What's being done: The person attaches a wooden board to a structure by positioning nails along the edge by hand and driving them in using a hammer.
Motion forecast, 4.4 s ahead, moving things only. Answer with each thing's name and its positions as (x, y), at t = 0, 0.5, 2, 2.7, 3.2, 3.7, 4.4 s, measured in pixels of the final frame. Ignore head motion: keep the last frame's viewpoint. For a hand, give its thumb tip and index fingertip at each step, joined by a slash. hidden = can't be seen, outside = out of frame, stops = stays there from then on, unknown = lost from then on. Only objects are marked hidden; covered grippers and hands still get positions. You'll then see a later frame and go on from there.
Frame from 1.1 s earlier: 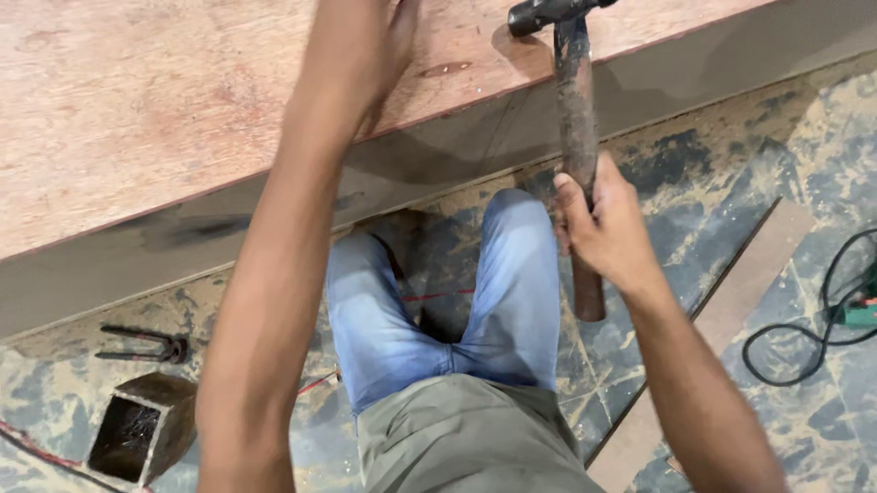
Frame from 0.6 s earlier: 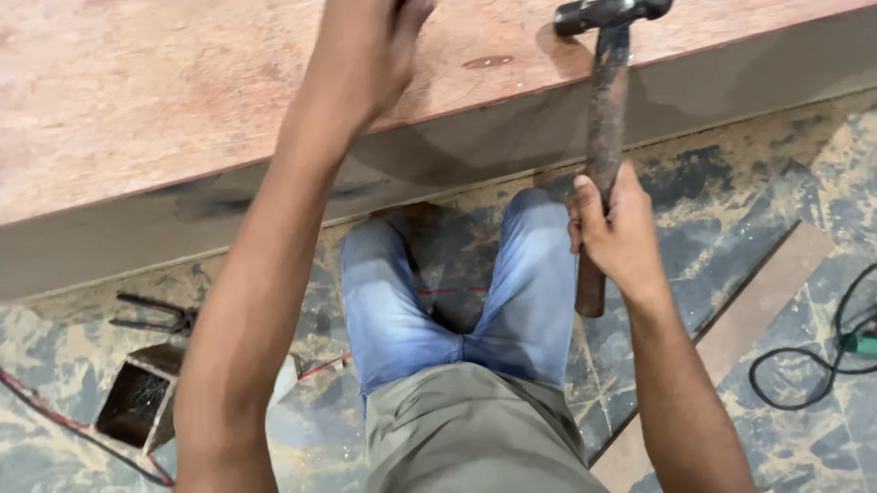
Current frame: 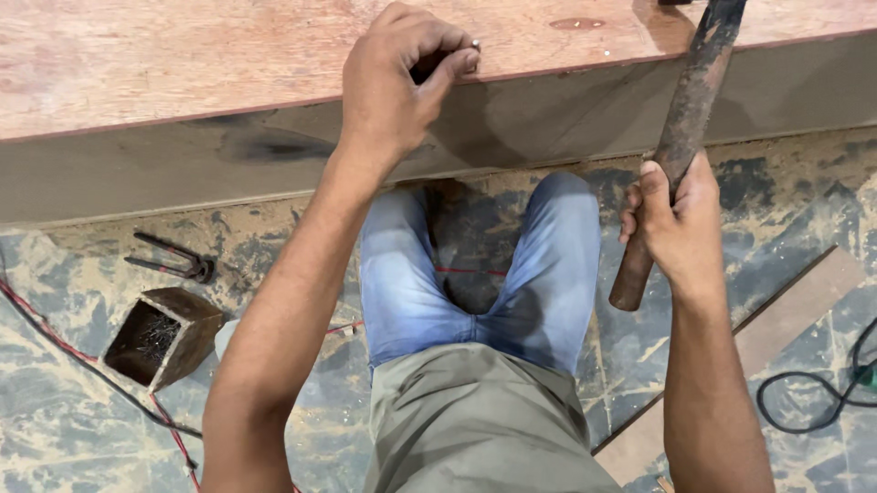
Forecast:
ball-peen hammer with wooden handle: (680, 137) (690, 137) (717, 60) (651, 130) (628, 101) (668, 106) (744, 122)
small metal nail: (474, 47) (480, 48) (480, 63) stops
left hand: (474, 56)/(464, 50) (477, 57)/(466, 47) (476, 92)/(464, 31) (457, 87)/(438, 6) (460, 83)/(439, 5) (461, 84)/(437, 13) (313, 106)/(300, 49)
right hand: (647, 163)/(652, 162) (660, 167)/(670, 174) (688, 135)/(711, 125) (639, 177)/(663, 164) (630, 173)/(649, 132) (645, 205)/(646, 189) (621, 197)/(627, 197)

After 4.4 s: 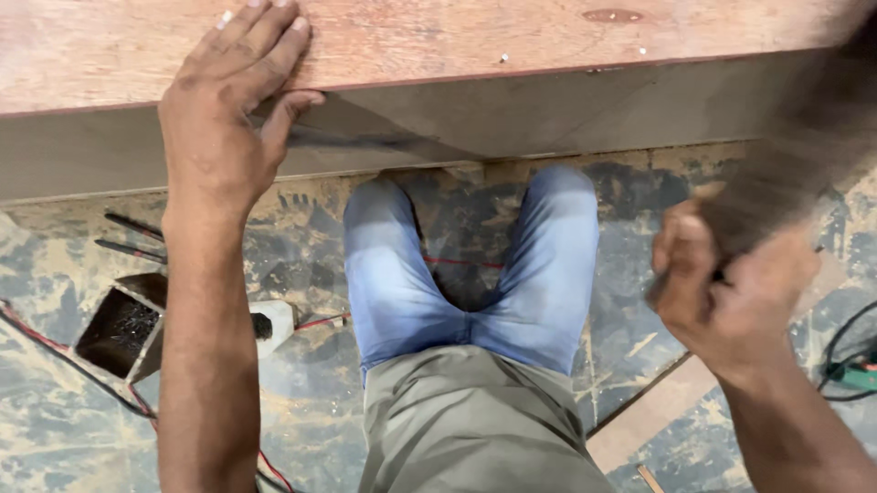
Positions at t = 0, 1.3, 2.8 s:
ball-peen hammer with wooden handle: (802, 144) (674, 169) (698, 195)
left hand: (318, 97)/(304, 31) (479, 98)/(485, 19) (370, 21)/(360, 24)
right hand: (655, 215)/(659, 214) (648, 221)/(660, 217) (646, 244)/(649, 252)

